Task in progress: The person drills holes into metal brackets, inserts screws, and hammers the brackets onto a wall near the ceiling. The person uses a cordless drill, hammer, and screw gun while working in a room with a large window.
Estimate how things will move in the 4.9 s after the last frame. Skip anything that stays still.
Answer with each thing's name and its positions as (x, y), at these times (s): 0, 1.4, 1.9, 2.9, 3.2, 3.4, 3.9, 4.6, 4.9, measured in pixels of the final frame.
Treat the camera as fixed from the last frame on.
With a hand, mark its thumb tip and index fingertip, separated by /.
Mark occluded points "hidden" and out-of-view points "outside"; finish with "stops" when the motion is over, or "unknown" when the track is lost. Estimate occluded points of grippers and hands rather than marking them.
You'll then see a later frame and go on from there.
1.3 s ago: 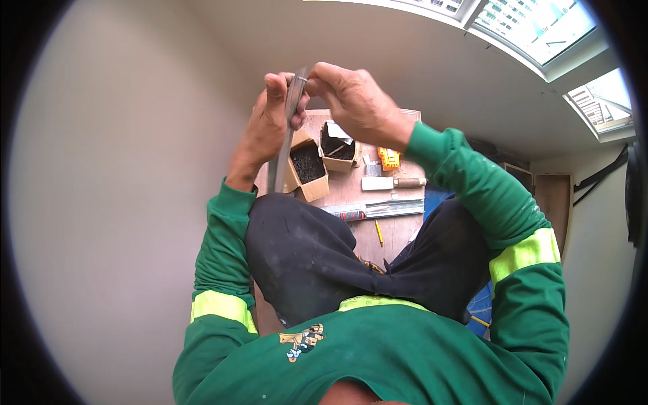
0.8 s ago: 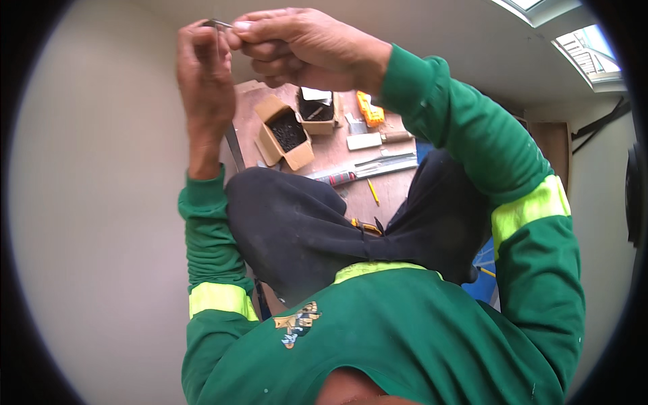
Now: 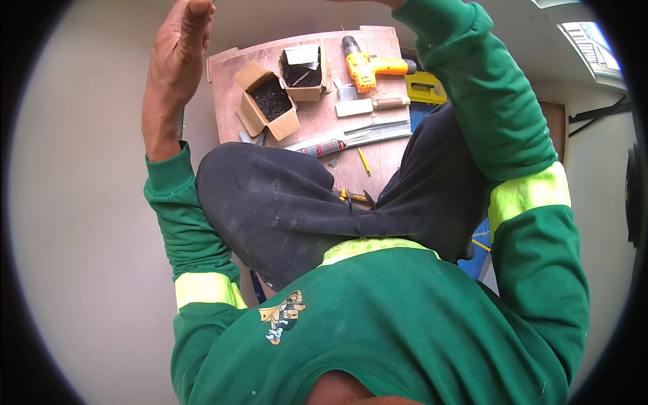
short grey metal channel: (184, 91) hidden outside outside (266, 26) (270, 39) (278, 37) (273, 42) (270, 39)
right hand: outside (317, 29)/(327, 14) (276, 15)/(278, 5) (318, 49)/(321, 16) (321, 123)/(315, 92) (340, 145)/(336, 117) (328, 127)/(331, 121) (324, 159)/(331, 153) (324, 169)/(334, 162)

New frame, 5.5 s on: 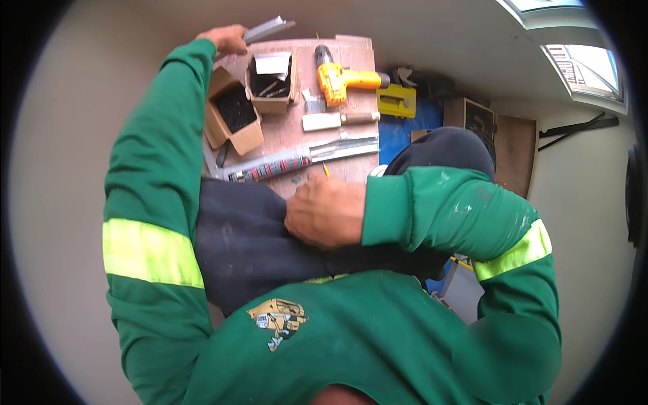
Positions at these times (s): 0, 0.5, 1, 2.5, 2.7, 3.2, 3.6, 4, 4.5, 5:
short grey metal channel: (243, 37) (240, 39) (238, 43) (259, 99) stops
left hand: (240, 52)/(246, 39) (237, 55)/(242, 42) (232, 54)/(231, 54) (271, 68)/(266, 29) (139, 144)/(118, 132) (246, 283)/(218, 285) (233, 269)/(219, 281) (234, 266)/(219, 279) (233, 272)/(218, 279) (225, 275)/(224, 271)
right hand: (298, 227)/(308, 220) (328, 75)/(331, 53) (249, 147)/(247, 137) (346, 98)/(335, 80) (371, 17)/(365, 13) outside (329, 8)/(325, 8) (346, 23)/(340, 25) (331, 59)/(336, 56) (351, 63)/(354, 63)

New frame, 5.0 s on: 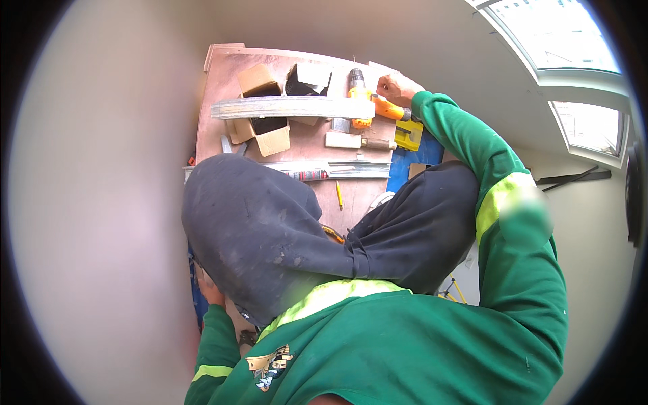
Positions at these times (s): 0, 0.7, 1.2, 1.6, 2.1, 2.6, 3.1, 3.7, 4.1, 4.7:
left hand: (211, 273)/(209, 269) (202, 277)/(208, 270) (210, 273)/(204, 272) (222, 271)/(205, 276) (223, 269)/(204, 276) (207, 262)/(189, 260) (347, 222)/(358, 153) (355, 321)/(329, 309) (353, 278)/(340, 255) (118, 328)/(115, 306)
right hand: (378, 91)/(380, 91) (384, 95)/(386, 93) (386, 98)/(388, 95) (394, 99)/(396, 98) (394, 96)/(396, 94) (396, 24)/(399, 31) (381, 135)/(382, 112) (376, 197)/(386, 192) (377, 239)/(378, 237) (356, 370)/(346, 369)

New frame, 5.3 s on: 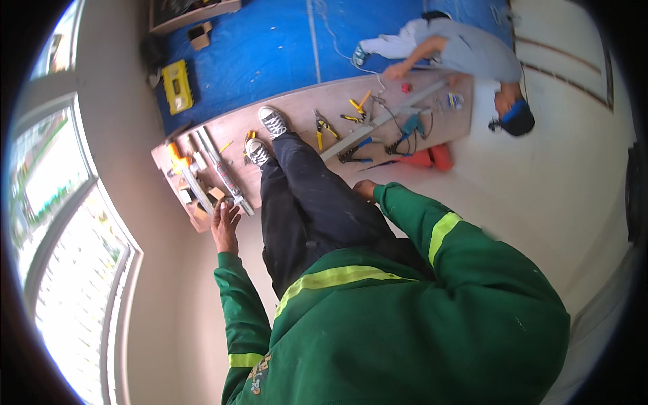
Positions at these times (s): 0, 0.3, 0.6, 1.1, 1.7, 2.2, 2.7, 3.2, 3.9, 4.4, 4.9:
small open box of rivets: (455, 100) (455, 100) (455, 100) (455, 100) (455, 100) (455, 100) (455, 100) (455, 100) hidden hidden (456, 118)
left hand: (222, 207)/(225, 200) (221, 217)/(222, 215) (200, 199)/(200, 197) (209, 158)/(210, 157) (231, 158)/(230, 157) (259, 134)/(252, 131) (330, 90)/(324, 87) (372, 103)/(368, 79) (371, 99)/(377, 71) stops
right hand: (348, 196)/(350, 196) (348, 216)/(348, 223) (341, 232)/(340, 235) (352, 265)/(349, 268) (358, 270)/(353, 272) (351, 274)/(346, 275) (346, 263)/(342, 266) (420, 165)/(418, 165) (447, 113)/(449, 109) (440, 104)/(440, 104) (454, 121)/(455, 118)

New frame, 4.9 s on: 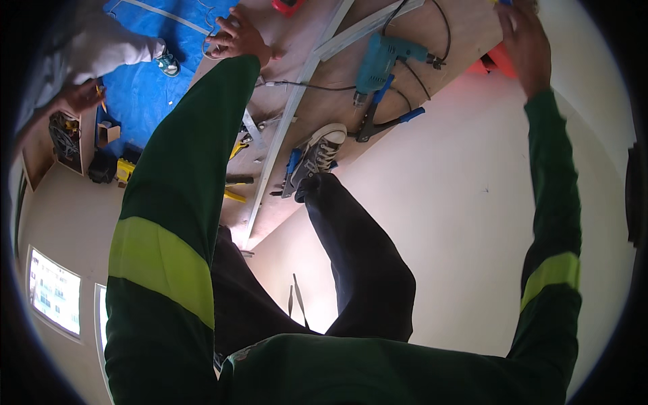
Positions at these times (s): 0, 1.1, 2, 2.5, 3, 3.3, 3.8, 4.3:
small open box of rivets: (502, 3) (198, 165) stops
left hand: (275, 49)/(231, 9) (216, 273)/(210, 255) (233, 269)/(229, 252) (163, 288)/(155, 271) (257, 308)/(258, 301) (274, 320)/(275, 310) (275, 332)/(278, 320) (271, 313)/(275, 303)
right hand: (500, 14)/(503, 4) (217, 181)/(219, 174) (231, 138)/(236, 133) (226, 341)/(220, 329) (142, 346)/(138, 331) (115, 280)/(118, 268) (109, 287)/(108, 277) (134, 325)/(134, 318)

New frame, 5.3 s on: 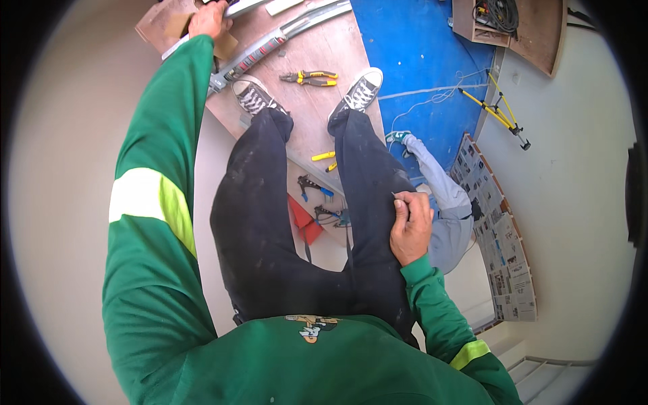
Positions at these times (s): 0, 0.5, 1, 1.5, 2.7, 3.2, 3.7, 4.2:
short grey metal channel: (218, 18) (198, 102) (234, 333) outside (160, 250) (173, 267) (229, 191) (308, 201)
small silver rivet: (395, 195) (371, 188) (421, 338) (331, 375) hidden hidden hidden hidden
left hand: (230, 20)/(223, 8) (210, 104)/(202, 73) (249, 337)/(208, 281) (306, 400)/(299, 394) (158, 225)/(159, 222) (181, 241)/(178, 235) (308, 152)/(278, 125) (350, 180)/(335, 161)
right hand: (400, 199)/(398, 194) (378, 192)/(377, 187) (435, 342)/(434, 324) (354, 374)/(362, 373) (398, 247)/(399, 240) (372, 255)/(368, 253) (304, 278)/(297, 275) (269, 246)/(268, 241)

